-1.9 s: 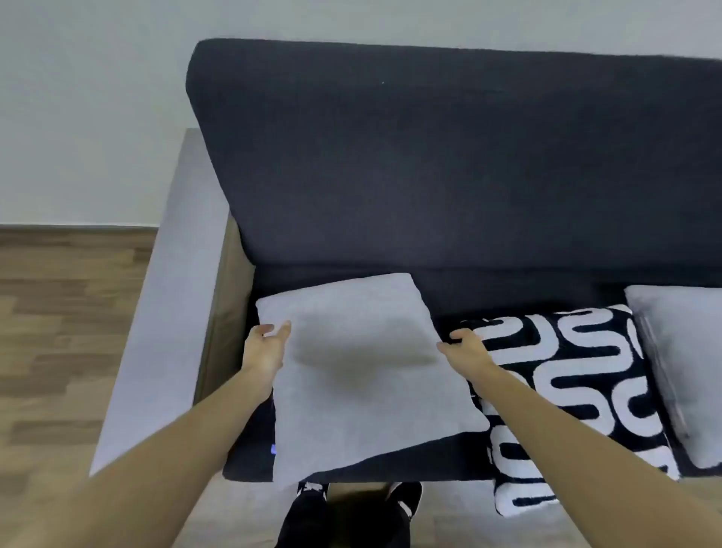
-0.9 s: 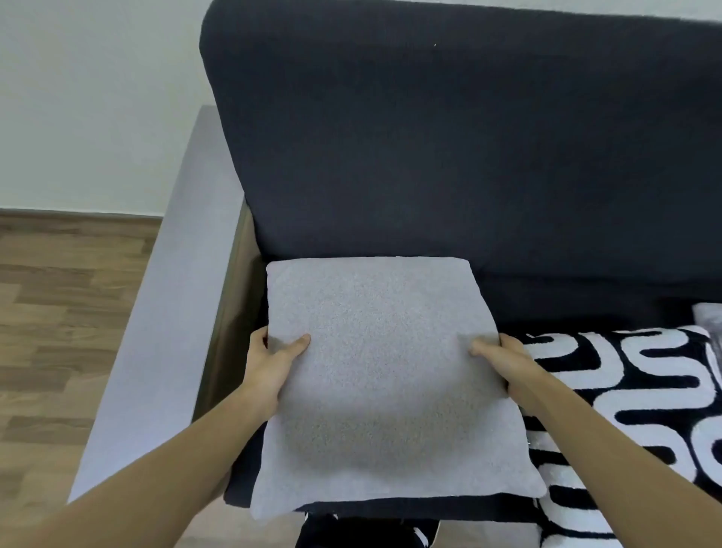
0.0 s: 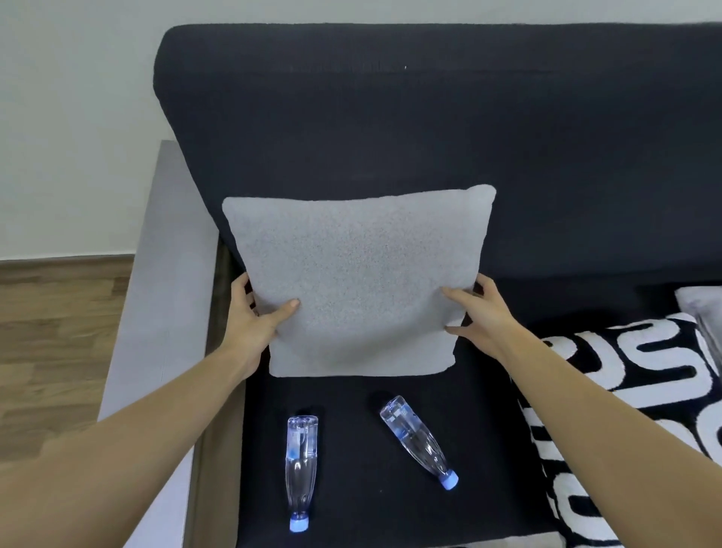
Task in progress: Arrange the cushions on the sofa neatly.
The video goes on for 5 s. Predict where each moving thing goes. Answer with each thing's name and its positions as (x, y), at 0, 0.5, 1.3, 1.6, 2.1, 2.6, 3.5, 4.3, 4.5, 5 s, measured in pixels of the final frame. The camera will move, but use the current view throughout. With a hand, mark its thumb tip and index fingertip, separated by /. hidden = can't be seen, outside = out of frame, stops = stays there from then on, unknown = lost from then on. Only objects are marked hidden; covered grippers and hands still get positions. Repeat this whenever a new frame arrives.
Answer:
black and white patterned cushion: (637, 412) (637, 412) (637, 412) (637, 433) (635, 437) (682, 324) (597, 248) (550, 247) stops
light gray cushion: (705, 316) (705, 316) (705, 316) (705, 316) (705, 316) (705, 316) (705, 316) (705, 316) (705, 316) outside
left hand: (300, 301)/(258, 269) (340, 288)/(334, 282) (574, 396)/(537, 387) (569, 411)/(521, 404) (596, 426)/(572, 408) (663, 314)/(622, 283) (606, 269)/(562, 241) outside outside outside
right hand: (441, 291)/(462, 271) (501, 292)/(504, 279) outside (717, 404)/outside outside outside outside outside outside outside

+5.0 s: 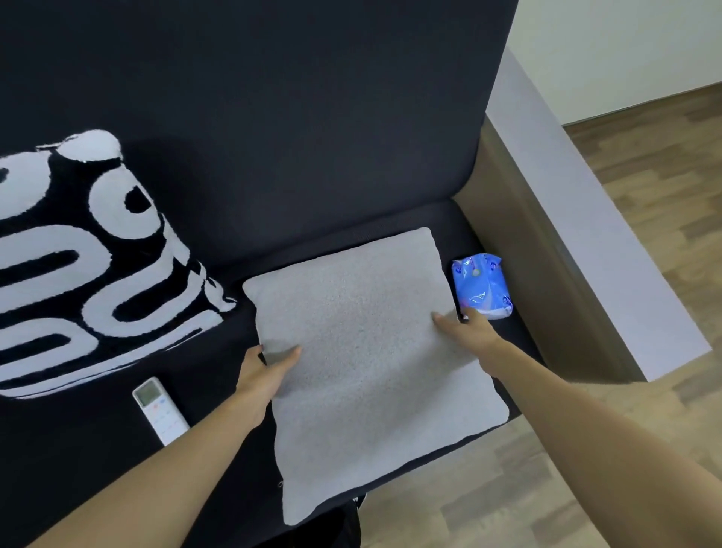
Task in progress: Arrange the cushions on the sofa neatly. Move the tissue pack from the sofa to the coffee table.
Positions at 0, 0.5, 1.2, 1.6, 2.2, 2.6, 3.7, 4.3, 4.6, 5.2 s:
light gray cushion: (370, 362) (372, 355) (355, 162) (345, 184) (340, 175) stops
blue tissue pack: (482, 286) (482, 286) (482, 286) (482, 286) (482, 286) (482, 286) (504, 303) (574, 523) outside outside
left hand: (301, 346)/(268, 346) (294, 342)/(269, 332) (278, 225)/(229, 187) (287, 238)/(247, 204) (379, 228)/(380, 222) (466, 255)/(462, 249) (486, 269)/(481, 275) (549, 481)/(539, 481) outside outside
right hand: (432, 311)/(460, 308) (441, 304)/(463, 297) (443, 189)/(471, 162) (417, 211)/(444, 180) (519, 226)/(517, 218) (533, 298)/(534, 296) (524, 331)/(518, 335) outside outside outside

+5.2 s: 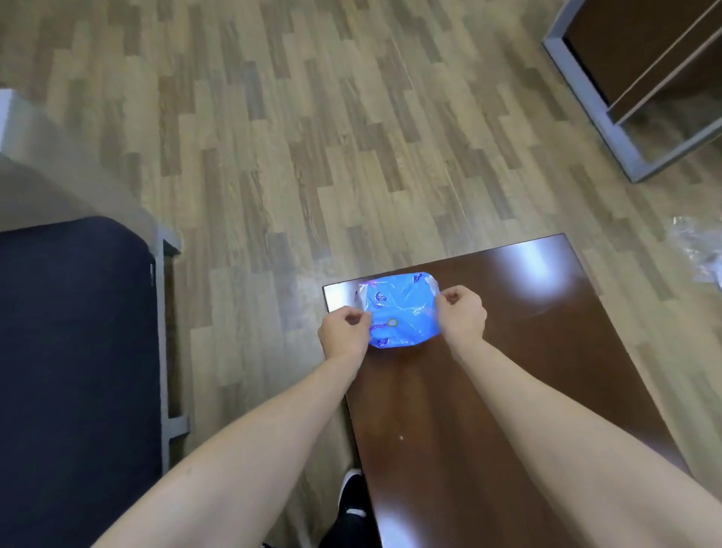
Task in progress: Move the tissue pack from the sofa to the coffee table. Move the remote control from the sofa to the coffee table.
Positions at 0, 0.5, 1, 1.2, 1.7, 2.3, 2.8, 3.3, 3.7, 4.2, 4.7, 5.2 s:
white remote control: outside outside outside outside outside outside outside outside outside (216, 459) (420, 402) (453, 378)
left hand: (367, 315)/(368, 320) (378, 308)/(380, 312) (307, 306)/(312, 309) (246, 321)/(254, 329) outside outside outside outside outside (223, 533)/(201, 473) (405, 444)/(399, 409) (432, 399)/(434, 372)
right hand: (445, 300)/(437, 298) (442, 287)/(435, 287) (397, 272)/(392, 280) (351, 274)/(346, 288) outside outside outside outside outside (223, 485)/(239, 460) (434, 407)/(441, 400) (477, 380)/(480, 371)

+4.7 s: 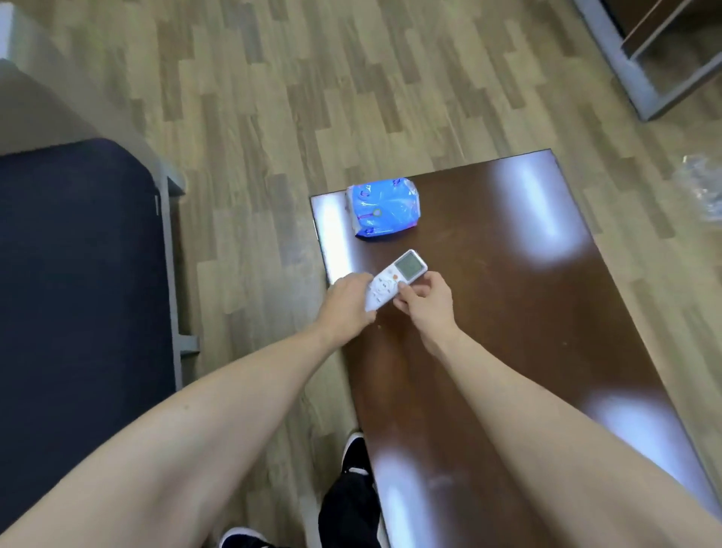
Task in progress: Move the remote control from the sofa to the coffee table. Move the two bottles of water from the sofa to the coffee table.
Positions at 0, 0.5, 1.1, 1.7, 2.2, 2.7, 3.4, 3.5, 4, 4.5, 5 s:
white remote control: (390, 282) (427, 276) (433, 277) (419, 278) stops
left hand: (374, 314)/(371, 288) (406, 290)/(410, 269) (413, 285)/(417, 267) (340, 275)/(343, 282) (18, 526)/(32, 522) outside outside outside outside outside outside
right hand: (401, 285)/(409, 280) (449, 275)/(453, 268) (452, 279)/(463, 276) (423, 262)/(414, 271) (91, 439)/(87, 463) outside outside outside outside outside outside

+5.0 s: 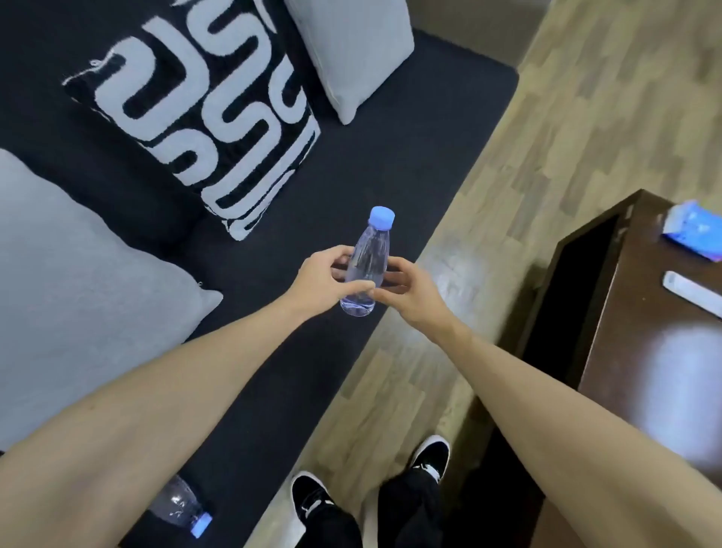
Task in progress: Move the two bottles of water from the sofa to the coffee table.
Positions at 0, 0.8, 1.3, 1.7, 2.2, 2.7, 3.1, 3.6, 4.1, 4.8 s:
clear water bottle with blue cap: (367, 263) (687, 337) (712, 331) (717, 329) stops
clear water bottle with blue cap: (178, 505) (178, 505) (178, 505) (178, 505) (178, 505) (178, 505) (178, 505) (178, 505) (173, 488) (160, 459)
left hand: (373, 288)/(363, 260) outside outside outside (706, 303)/(705, 311) (420, 300)/(421, 316) (144, 406)/(151, 410) (95, 505)/(100, 498) (152, 481)/(136, 488) (129, 465)/(134, 457)
right hand: (368, 293)/(375, 266) (702, 355)/(718, 341) outside outside outside (499, 313)/(492, 329) (231, 380)/(232, 396) (142, 488)/(149, 481) (163, 488)/(164, 470) (167, 475)/(152, 449)

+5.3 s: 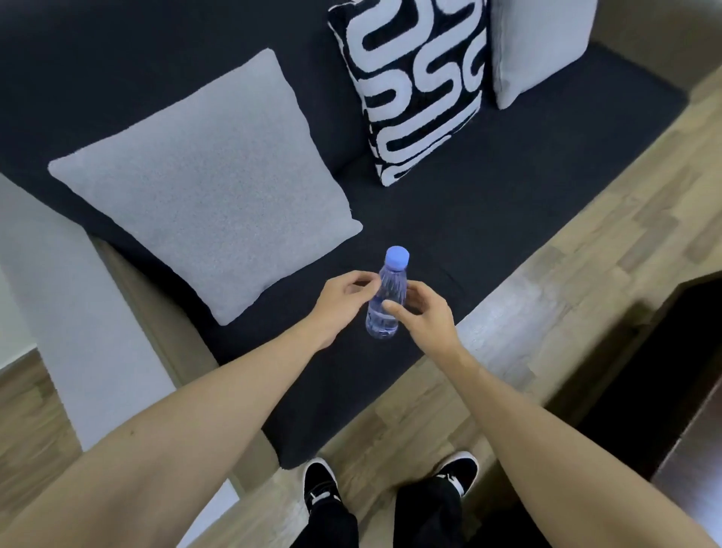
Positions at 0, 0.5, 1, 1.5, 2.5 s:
clear water bottle with blue cap: (387, 295) (534, 269) outside outside outside
left hand: (378, 283)/(382, 280) (560, 266)/(557, 252) outside outside outside
right hand: (385, 302)/(392, 288) (547, 285)/(556, 264) outside outside outside

